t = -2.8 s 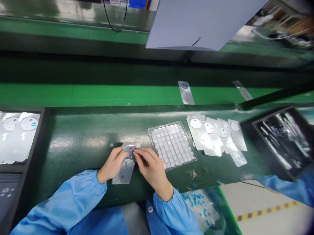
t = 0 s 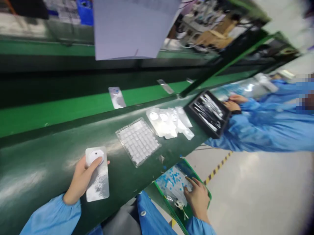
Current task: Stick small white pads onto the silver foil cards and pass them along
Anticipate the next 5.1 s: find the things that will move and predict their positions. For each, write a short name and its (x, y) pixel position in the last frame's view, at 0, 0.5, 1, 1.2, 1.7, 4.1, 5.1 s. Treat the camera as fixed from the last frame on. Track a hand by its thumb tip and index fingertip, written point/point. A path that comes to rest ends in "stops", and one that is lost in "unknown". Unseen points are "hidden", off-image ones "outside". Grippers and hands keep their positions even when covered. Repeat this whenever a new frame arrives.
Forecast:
silver foil card: (97, 174) (163, 126) stops
silver foil card: (117, 97) (117, 97) (104, 93) (97, 125) (84, 171) (89, 202) (85, 179)
right hand: (183, 179)/(184, 181) (175, 173)/(172, 171) (163, 160)/(160, 164) (133, 153)/(129, 147) (98, 165)/(98, 167) unknown

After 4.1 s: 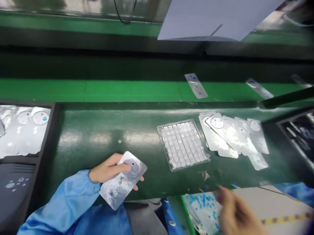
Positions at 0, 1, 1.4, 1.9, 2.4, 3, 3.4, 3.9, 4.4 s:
silver foil card: (123, 180) (120, 158) (122, 162) (118, 159) (117, 160) (112, 160) (111, 160) (110, 161) (103, 162)
small white pad: hidden hidden (130, 157) (127, 154) (128, 155) (126, 154) (125, 153) (125, 151) (122, 151)
left hand: (133, 166)/(139, 169) (121, 147)/(114, 131) (131, 160)/(133, 152) (128, 156)/(130, 151) (129, 157)/(130, 152) (128, 158)/(127, 152) (127, 156)/(127, 150) (124, 154)/(125, 143) (122, 154)/(106, 128)

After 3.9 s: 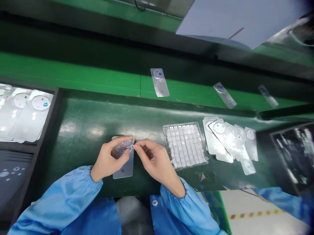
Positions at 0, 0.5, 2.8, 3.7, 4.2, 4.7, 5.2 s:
silver foil card: (123, 157) (122, 159) outside stops
silver foil card: (159, 82) (159, 82) hidden (138, 151) (137, 157) (136, 158) (135, 159)
left hand: (129, 150)/(132, 139) (129, 150)/(113, 121) unknown
right hand: (134, 145)/(133, 151) (130, 146)/(130, 151) (154, 144)/(144, 148) (156, 150)/(147, 145) (147, 146)/(140, 138) (145, 146)/(139, 141) (145, 148)/(140, 146)

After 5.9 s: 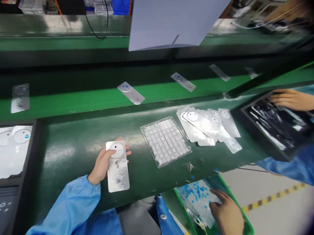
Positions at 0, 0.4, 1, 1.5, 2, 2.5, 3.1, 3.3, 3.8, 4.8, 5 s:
silver foil card: (117, 166) (120, 162) (213, 124) (198, 129) stops
silver foil card: (131, 93) (131, 93) (121, 92) (114, 119) (84, 172) (90, 170) (91, 170) (91, 169) (101, 164) (112, 161) (111, 164)
left hand: (118, 149)/(121, 139) (124, 148)/(120, 137) (124, 94)/(113, 80) (115, 113)/(107, 95) (94, 151)/(94, 141) (109, 152)/(108, 156) (105, 155)/(110, 159) (104, 153)/(108, 154) (106, 150)/(109, 146) (115, 149)/(112, 139) (116, 152)/(115, 141)
right hand: (207, 190)/(207, 189) (216, 184)/(211, 183) (221, 119)/(213, 123) (142, 141)/(139, 131) (99, 164)/(102, 167) (114, 158)/(104, 154) (113, 154)/(108, 155) (116, 155)/(113, 157) (215, 186)/(217, 189) (146, 134)/(143, 136) (135, 149)/(134, 149)

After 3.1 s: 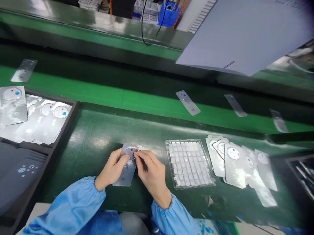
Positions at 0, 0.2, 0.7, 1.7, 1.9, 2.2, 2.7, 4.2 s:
silver foil card: (126, 165) (126, 164) (133, 163) (141, 164) (141, 166) (141, 166) (140, 166) (142, 168)
small white pad: hidden hidden hidden hidden (161, 162) (149, 163) stops
left hand: (130, 154)/(133, 159) (129, 152)/(132, 154) (134, 150)/(132, 146) (141, 151)/(135, 140) (140, 155)/(139, 143) (145, 163)/(148, 161) (145, 162)/(147, 161) (148, 167)/(150, 161)
right hand: (139, 156)/(133, 155) (142, 158)/(138, 159) (239, 234)/outside (174, 148)/(169, 149) (163, 159)/(161, 158) (149, 163)/(147, 164) (152, 163)/(147, 164) (150, 165)/(148, 171)

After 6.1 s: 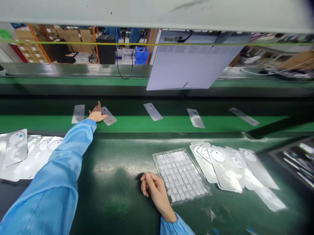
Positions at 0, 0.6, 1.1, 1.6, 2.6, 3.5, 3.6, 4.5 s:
silver foil card: (108, 116) (120, 175) (122, 175) (124, 177) (123, 179) stops
left hand: (110, 115)/(100, 103) (128, 165)/(128, 161) (129, 166)/(127, 157) (130, 167)/(129, 161) (129, 168)/(131, 163) (127, 167)/(130, 163) (127, 167)/(131, 163) (128, 167)/(127, 171)
right hand: (146, 174)/(141, 182) (130, 174)/(128, 186) unknown

